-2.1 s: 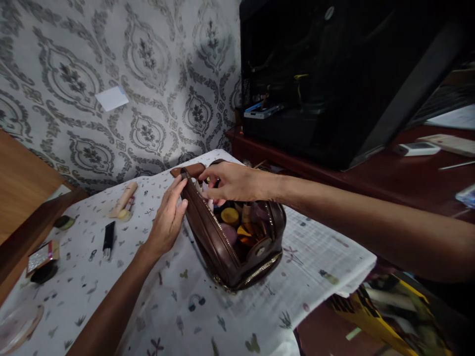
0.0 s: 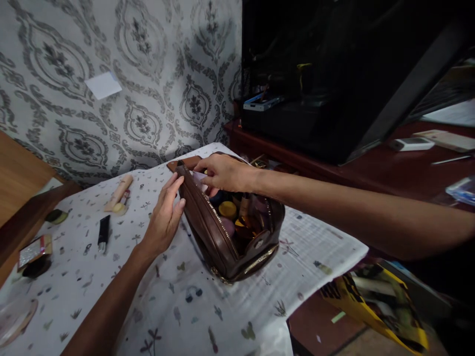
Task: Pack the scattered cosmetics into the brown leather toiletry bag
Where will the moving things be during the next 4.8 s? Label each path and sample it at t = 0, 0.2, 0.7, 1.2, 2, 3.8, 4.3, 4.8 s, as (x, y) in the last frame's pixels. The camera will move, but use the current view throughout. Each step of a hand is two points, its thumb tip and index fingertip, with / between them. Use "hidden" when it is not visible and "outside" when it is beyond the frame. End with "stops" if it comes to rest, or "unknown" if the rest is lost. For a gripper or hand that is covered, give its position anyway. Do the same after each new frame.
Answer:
pale pink cosmetic tube: (200, 181) (200, 181) (206, 187) (206, 187) (205, 192) (198, 179) stops
brown leather toiletry bag: (232, 221) (231, 221) (226, 219) (229, 212) (233, 215) hidden hidden (233, 211)
left hand: (185, 198)/(184, 176) (184, 199)/(183, 177) (192, 218)/(194, 186) (201, 233)/(207, 199) (200, 235)/(206, 200) unknown
right hand: (201, 181)/(193, 184) (203, 185)/(196, 181) (231, 214)/(242, 230) unknown

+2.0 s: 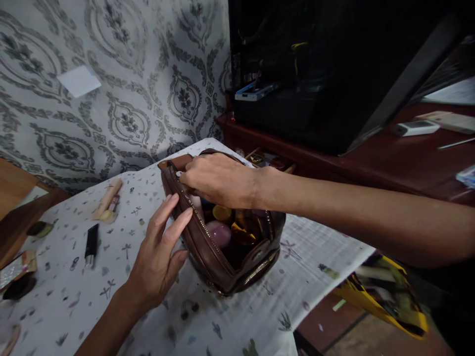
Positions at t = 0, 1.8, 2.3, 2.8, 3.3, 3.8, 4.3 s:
pale pink cosmetic tube: (193, 198) (185, 183) stops
black tube with silver cap: (91, 244) (91, 244) (91, 244) (91, 240) (91, 246) (124, 243) (133, 253)
brown leather toiletry bag: (224, 225) hidden hidden (227, 214) stops

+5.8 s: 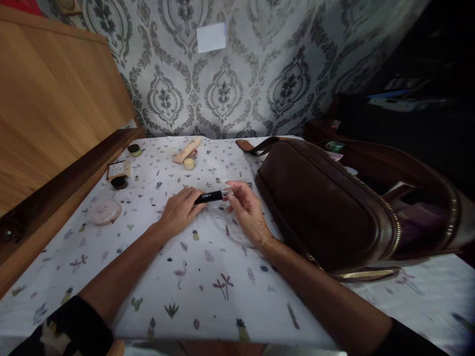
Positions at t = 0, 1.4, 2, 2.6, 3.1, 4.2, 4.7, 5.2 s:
black tube with silver cap: (212, 197) (211, 200) (210, 202) (209, 196) (198, 190) (195, 192) (195, 191) (190, 189)
left hand: (206, 201)/(204, 198) (204, 201)/(202, 200) (210, 204)/(198, 203) (203, 199)/(197, 197) (192, 183)/(190, 188) (192, 182)/(184, 192) (199, 186)/(199, 192) (188, 177)/(184, 192)
right hand: (227, 193)/(226, 185) (233, 183)/(232, 203) (224, 191)/(230, 203) (230, 188)/(232, 193) (215, 200)/(222, 204) (210, 206)/(211, 201) (209, 206)/(211, 209) (240, 200)/(240, 194)

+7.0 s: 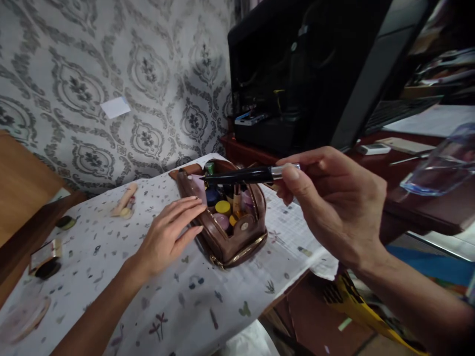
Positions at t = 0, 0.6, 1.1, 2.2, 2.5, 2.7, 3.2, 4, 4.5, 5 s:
black tube with silver cap: (243, 176) (223, 184) (214, 191) (209, 189) (215, 188) (215, 188) (205, 189) stops
right hand: (280, 166)/(277, 171) (222, 175)/(224, 179) (210, 187)/(214, 191) (207, 184)/(206, 188) (212, 180)/(213, 184) (213, 183)/(214, 188) (202, 186)/(203, 188) (209, 187)/(200, 185) (209, 184)/(204, 186) (207, 184)/(201, 180)

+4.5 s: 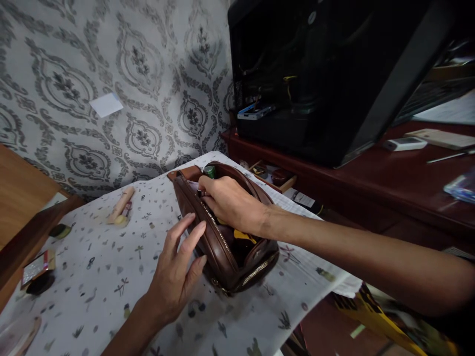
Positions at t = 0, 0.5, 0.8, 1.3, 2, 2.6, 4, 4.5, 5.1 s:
right hand: (207, 195)/(202, 196) (205, 194)/(197, 190) (202, 192)/(197, 192) (206, 193)/(195, 191) (206, 195)/(193, 176) (203, 191)/(198, 188) (203, 193)/(195, 195) (207, 195)/(194, 189) (208, 179)/(199, 181)

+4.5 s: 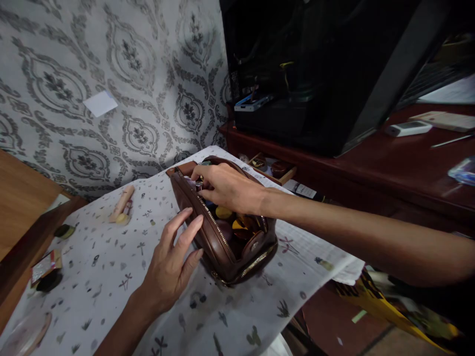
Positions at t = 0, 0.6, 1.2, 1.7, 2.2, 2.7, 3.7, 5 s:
small pale yellow jar: (122, 218) (122, 218) (122, 218) (122, 218) (122, 218) (122, 218) (122, 218) (135, 231)
left hand: (198, 247)/(202, 215) (197, 246)/(202, 215) (199, 247)/(202, 215) (197, 248)/(201, 215) (197, 247)/(201, 216) (198, 246)/(202, 216) (189, 245)/(185, 212) (133, 222)/(138, 217)
right hand: (204, 190)/(191, 185) (204, 174)/(195, 177) (194, 179)/(192, 180) (201, 190)/(196, 188) (206, 176)/(201, 178) (205, 192)/(198, 195) (203, 184)/(203, 198) (157, 273)/(164, 281)

